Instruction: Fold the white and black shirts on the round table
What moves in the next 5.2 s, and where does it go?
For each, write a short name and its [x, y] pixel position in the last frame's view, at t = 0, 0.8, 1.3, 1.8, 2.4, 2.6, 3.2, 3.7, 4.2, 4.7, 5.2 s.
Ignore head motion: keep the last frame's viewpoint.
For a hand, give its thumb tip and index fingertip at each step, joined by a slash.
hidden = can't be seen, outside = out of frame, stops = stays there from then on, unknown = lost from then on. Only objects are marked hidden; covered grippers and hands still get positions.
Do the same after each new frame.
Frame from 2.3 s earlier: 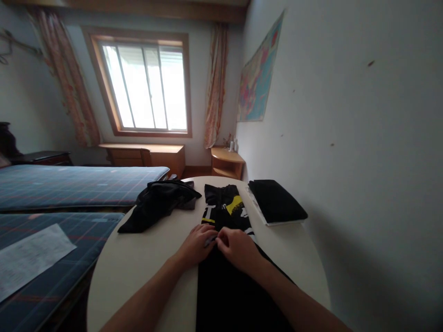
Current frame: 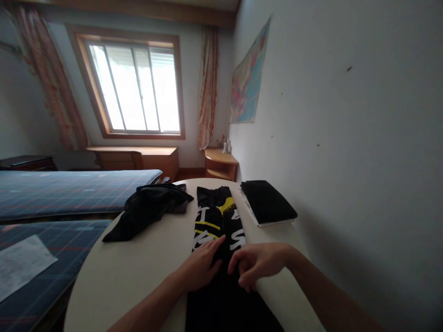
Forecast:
black shirt with yellow and white print: [223, 253] [221, 249] [223, 251] [223, 250] [222, 249] [222, 249] [216, 235] [214, 233] [215, 238] stops
left hand: [217, 264]/[227, 238] [255, 330]/[267, 322] [239, 312]/[247, 314] [200, 236]/[202, 225] [205, 206]/[205, 204] [205, 206]/[205, 202] [207, 198]/[209, 194] [230, 268]/[234, 254] [235, 302]/[246, 294] [241, 304]/[247, 301] [250, 311]/[256, 308]
right hand: [242, 290]/[233, 277] [240, 227]/[244, 232] [243, 227]/[246, 232] [242, 228]/[244, 230] [230, 206]/[229, 205] [231, 204]/[229, 204] [228, 201]/[229, 197] [228, 219]/[230, 212] [232, 229]/[232, 221] [234, 227]/[240, 231] [240, 228]/[243, 232]

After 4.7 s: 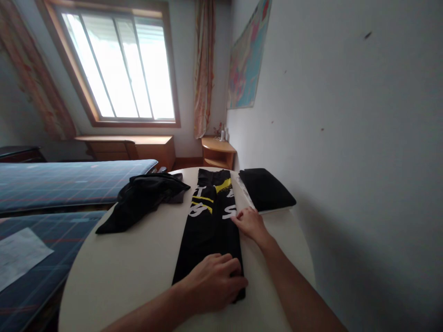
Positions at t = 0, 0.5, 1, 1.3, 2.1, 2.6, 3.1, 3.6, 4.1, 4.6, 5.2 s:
left hand: [241, 289]/[246, 285] [249, 295]/[256, 293] [211, 278]/[213, 266] [212, 297]/[219, 283] [202, 276]/[205, 270] [183, 246]/[183, 247] [178, 242]/[175, 244] [181, 231]/[182, 227] [182, 225]/[183, 224] [186, 223]/[185, 220] [180, 217]/[179, 219]
right hand: [233, 215]/[238, 219] [239, 216]/[242, 219] [233, 215]/[235, 215] [234, 216]/[236, 211] [232, 218]/[233, 215] [208, 243]/[208, 238] [209, 248]/[206, 242] [178, 308]/[173, 289] [167, 290]/[174, 283] [162, 289]/[163, 285] [157, 295]/[158, 293]

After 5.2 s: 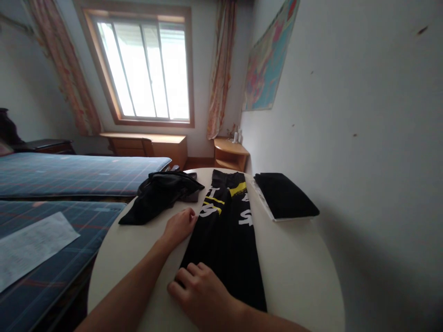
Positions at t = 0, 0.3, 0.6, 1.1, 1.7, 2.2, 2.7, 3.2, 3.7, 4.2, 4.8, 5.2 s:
black shirt with yellow and white print: [225, 231] [225, 230] [225, 230] [225, 232] [233, 255] [231, 256] [230, 256] [230, 255] [229, 251] [229, 251] [228, 250] [231, 253]
left hand: [195, 216]/[194, 218] [199, 221]/[200, 216] [197, 219]/[199, 217] [198, 222]/[201, 218] [205, 217]/[204, 219] [202, 216]/[202, 219] [206, 217]/[203, 218] [204, 216]/[203, 211] [210, 224]/[211, 208] [215, 229]/[214, 212] stops
right hand: [174, 293]/[176, 291] [190, 297]/[182, 287] [188, 321]/[177, 304] [220, 299]/[214, 294] [226, 285]/[223, 288] [221, 209]/[225, 208] [220, 204]/[222, 199] [218, 196]/[221, 193] [216, 193]/[211, 184] [213, 189]/[211, 184] [202, 190]/[202, 186] [231, 191]/[234, 187]

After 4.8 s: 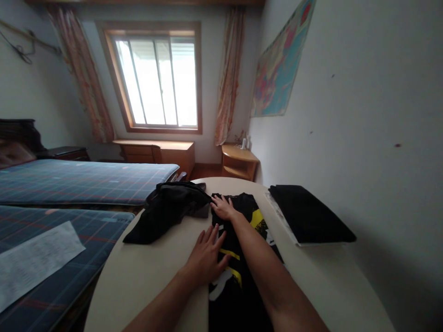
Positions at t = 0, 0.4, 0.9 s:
left hand: [229, 256]/[226, 232] [228, 256]/[226, 232] [230, 259]/[238, 240]
right hand: [212, 204]/[212, 199] [244, 206]/[247, 201] [246, 212]/[242, 211]

